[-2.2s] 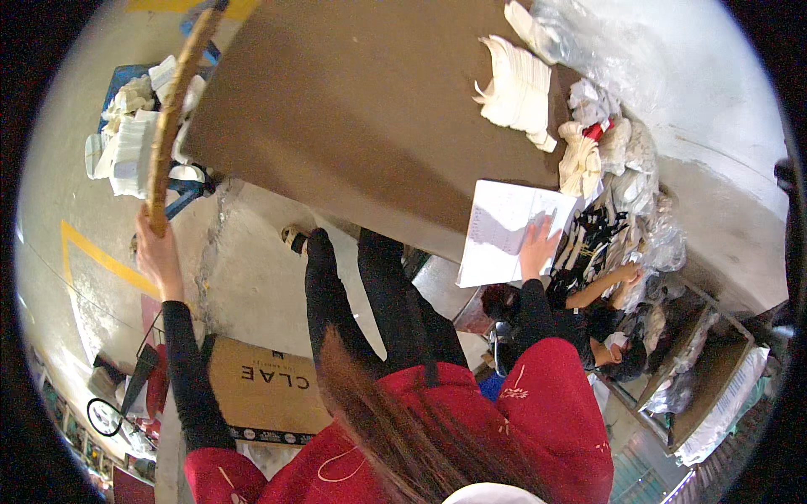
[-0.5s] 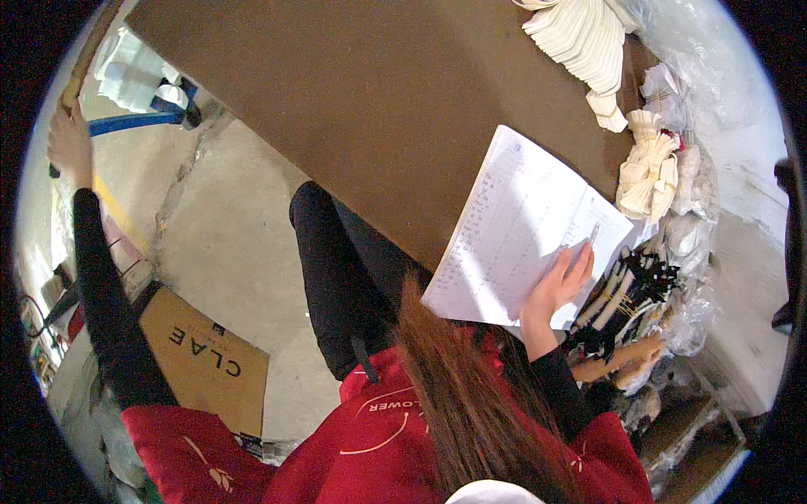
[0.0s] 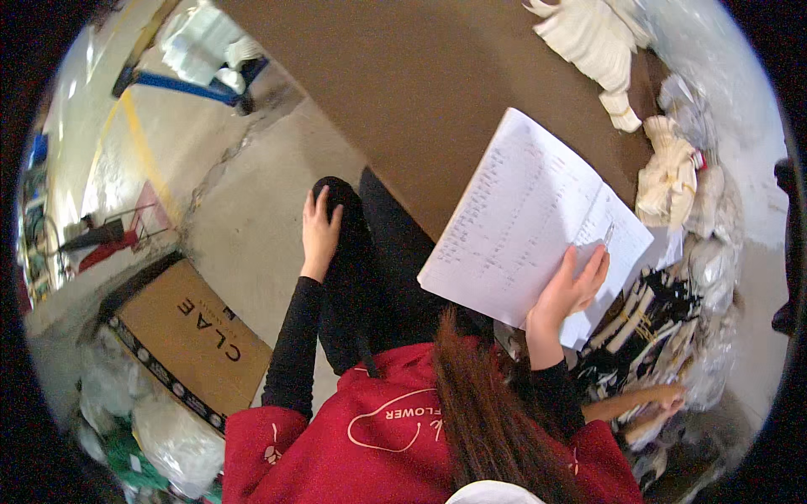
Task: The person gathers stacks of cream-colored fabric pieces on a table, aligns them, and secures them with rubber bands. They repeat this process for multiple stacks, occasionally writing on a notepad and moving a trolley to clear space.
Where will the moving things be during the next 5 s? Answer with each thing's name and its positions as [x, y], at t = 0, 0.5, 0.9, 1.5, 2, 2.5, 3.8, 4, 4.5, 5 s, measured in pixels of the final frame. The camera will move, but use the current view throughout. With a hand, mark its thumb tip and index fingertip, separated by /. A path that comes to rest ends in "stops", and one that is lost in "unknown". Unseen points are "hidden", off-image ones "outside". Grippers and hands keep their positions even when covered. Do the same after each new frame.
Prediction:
clear pen: [608, 237] [601, 231] [556, 223] [554, 223] [562, 219] [589, 220] stops
left hand: [340, 207]/[323, 186] [442, 483]/[494, 444] [484, 434]/[499, 427] [480, 379]/[488, 372] [423, 307]/[424, 303] [503, 468]/[529, 460] outside [511, 472]/[537, 467] [463, 370]/[463, 363] [413, 300]/[406, 267]
right hand: [571, 251]/[603, 246] [567, 247]/[592, 237] [549, 242]/[554, 229] [551, 240]/[550, 231] [545, 242]/[555, 225] [552, 243]/[580, 222] [549, 242]/[579, 220] [552, 243]/[578, 221] stops

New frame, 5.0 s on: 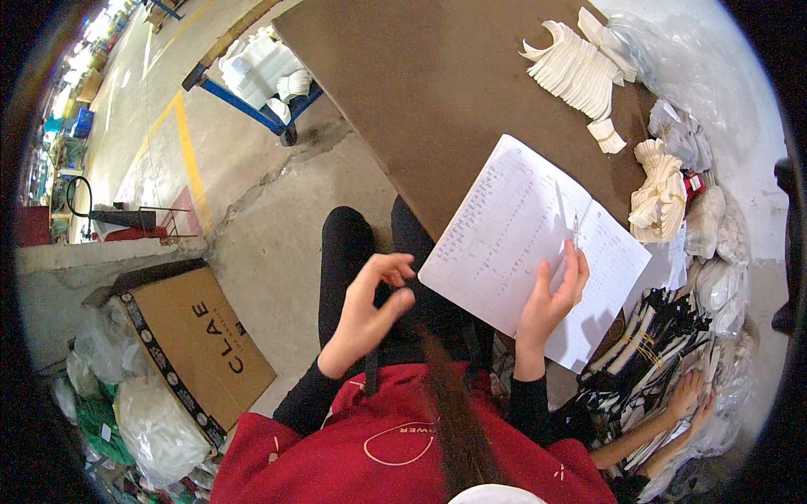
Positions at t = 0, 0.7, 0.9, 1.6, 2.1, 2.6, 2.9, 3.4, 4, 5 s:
left hand: [412, 292]/[409, 262] [462, 397]/[477, 391] [434, 354]/[440, 344] [436, 337]/[444, 301] [474, 453]/[495, 445] [420, 335]/[425, 324] [387, 264]/[389, 283] [480, 501]/[531, 484] [419, 344]/[421, 329] [470, 492]/[531, 480]

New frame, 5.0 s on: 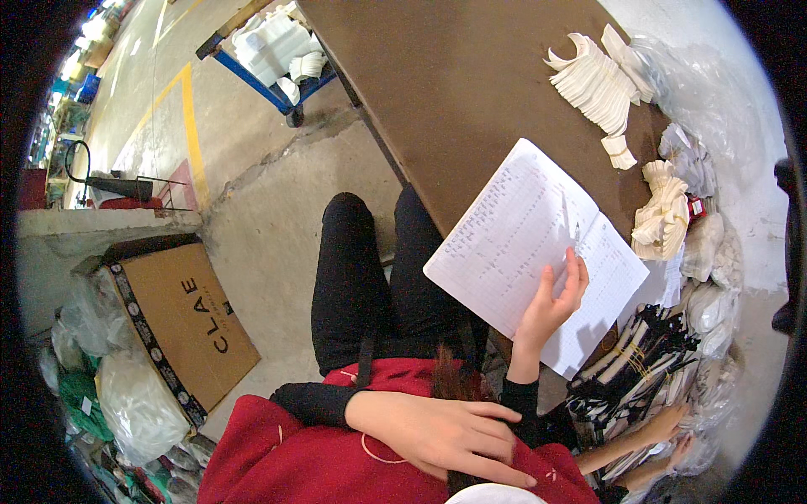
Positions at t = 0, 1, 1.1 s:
left hand: [463, 490]/[525, 481] [392, 300]/[387, 289] [389, 298]/[383, 286]

